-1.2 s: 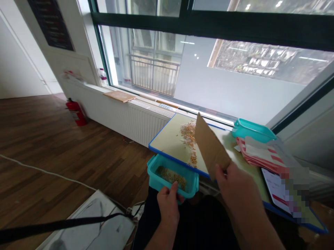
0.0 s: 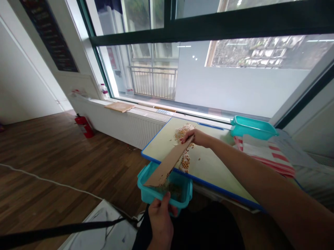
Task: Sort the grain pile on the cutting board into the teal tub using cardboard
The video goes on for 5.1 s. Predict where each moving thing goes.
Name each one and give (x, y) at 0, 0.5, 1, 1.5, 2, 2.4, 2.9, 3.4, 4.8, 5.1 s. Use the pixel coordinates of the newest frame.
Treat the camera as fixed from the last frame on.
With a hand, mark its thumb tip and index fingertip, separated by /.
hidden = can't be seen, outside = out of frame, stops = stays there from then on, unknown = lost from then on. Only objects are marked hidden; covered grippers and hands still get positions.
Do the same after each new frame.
brown cardboard piece: (168, 165) (188, 126) (223, 156) (205, 158) (192, 159) (186, 161) (184, 170) (183, 173) (163, 155) (164, 160)
left hand: (169, 191)/(168, 201) (176, 197)/(174, 212) (177, 195)/(175, 208) (176, 195)/(176, 206) (176, 193)/(176, 205) (175, 193)/(176, 205) (174, 193)/(174, 205) (172, 192)/(171, 205) (171, 190)/(172, 205) (173, 193)/(173, 207)
right hand: (184, 143)/(185, 143) (217, 142)/(215, 138) (238, 178)/(237, 175) (224, 184)/(221, 176) (212, 188)/(208, 179) (204, 194)/(201, 183) (197, 203)/(194, 190) (201, 211)/(198, 196) (186, 141)/(181, 140) (190, 144)/(184, 143)

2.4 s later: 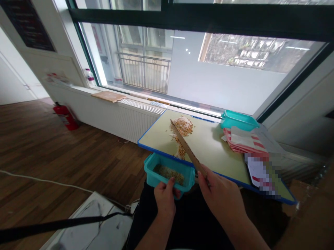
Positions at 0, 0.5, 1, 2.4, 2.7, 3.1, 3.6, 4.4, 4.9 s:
brown cardboard piece: (185, 147) (184, 154) (183, 156) (160, 143) (162, 148) (165, 155) (165, 162) (167, 164) (222, 140)
left hand: (173, 176)/(174, 187) (172, 176)/(172, 186) (170, 176)/(170, 187) (169, 174)/(170, 187) (171, 176)/(171, 189) (175, 177)/(173, 187) (178, 180)/(176, 192) (180, 181)/(178, 194) (179, 181)/(180, 193)
right hand: (202, 173)/(198, 165) (196, 180)/(193, 171) (200, 185)/(197, 174) (183, 131)/(178, 130) (186, 133)/(180, 132) (189, 137)/(184, 136) (194, 140)/(186, 140) (197, 144)/(192, 142) (247, 160)/(245, 158)

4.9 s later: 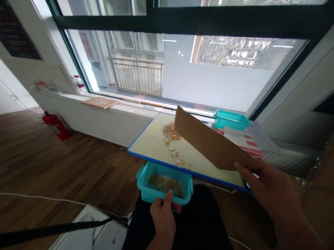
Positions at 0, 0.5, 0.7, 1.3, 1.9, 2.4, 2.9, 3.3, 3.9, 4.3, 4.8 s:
brown cardboard piece: (211, 144) (205, 163) (196, 166) (182, 178) (134, 138) (149, 157) (164, 173) (164, 164) (218, 166) (200, 164) (190, 165)
teal tub with green beans: (164, 184) (165, 184) (166, 184) (162, 185) (157, 181) (155, 180) (164, 182) (167, 183) stops
left hand: (171, 190)/(172, 203) (171, 189)/(172, 203) (171, 188)/(172, 202) (170, 188)/(170, 202) (160, 186)/(161, 197) (158, 185)/(159, 197) (168, 188)/(168, 200) (171, 189)/(169, 203) (173, 190)/(173, 204) (172, 190)/(173, 202) (170, 189)/(172, 202)
right hand: (237, 164)/(235, 161) (216, 188)/(214, 180) (209, 199)/(208, 186) (202, 222)/(193, 205) (161, 138)/(158, 135) (172, 137)/(167, 138) (188, 147)/(186, 147) (195, 146)/(193, 145) (226, 194)/(224, 180) (205, 196)/(203, 176) (204, 194)/(202, 176)

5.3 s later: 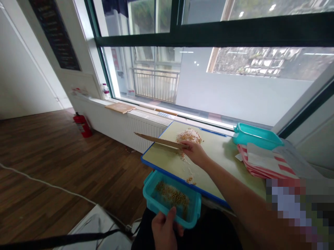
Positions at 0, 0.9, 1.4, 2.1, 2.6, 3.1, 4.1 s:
brown cardboard piece: (160, 142) (172, 155) (172, 170) (171, 198) (179, 171) (197, 151) (196, 158)
right hand: (185, 150)/(178, 146) (199, 156)/(190, 153) (199, 158)/(194, 158) (200, 165)/(197, 166) (210, 161)/(206, 158) (224, 159)/(219, 153) (224, 165)/(217, 159)

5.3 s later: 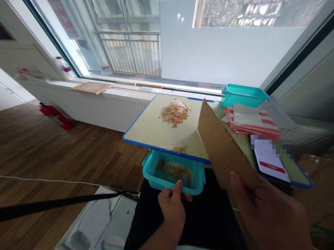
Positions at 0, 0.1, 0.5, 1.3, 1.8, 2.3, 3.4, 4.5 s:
brown cardboard piece: (222, 147) (220, 146) (200, 151) (178, 142) (173, 152) (177, 156) (210, 144) (170, 154)
teal tub with green beans: (174, 172) (174, 172) (172, 171) (171, 170) (167, 169) (166, 170) (166, 170) (162, 175)
left hand: (179, 180)/(182, 194) (179, 180)/(182, 193) (178, 178)/(180, 192) (174, 176)/(176, 187) (169, 174)/(170, 184) (170, 175)/(171, 186) (171, 176)/(173, 187) (168, 176)/(170, 186)
right hand: (233, 179)/(227, 171) (228, 181)/(222, 168) (214, 190)/(207, 170) (207, 169)/(197, 157) (213, 169)/(200, 159) (220, 169)/(205, 160) (228, 170)/(226, 159) (207, 182)/(197, 168)

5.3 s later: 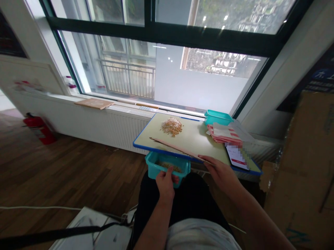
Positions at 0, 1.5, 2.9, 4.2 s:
brown cardboard piece: (180, 151) (200, 160) (200, 163) (196, 158)
right hand: (206, 165)/(199, 158) (230, 177)/(221, 169) (230, 183)/(221, 172) (222, 176)/(215, 168)

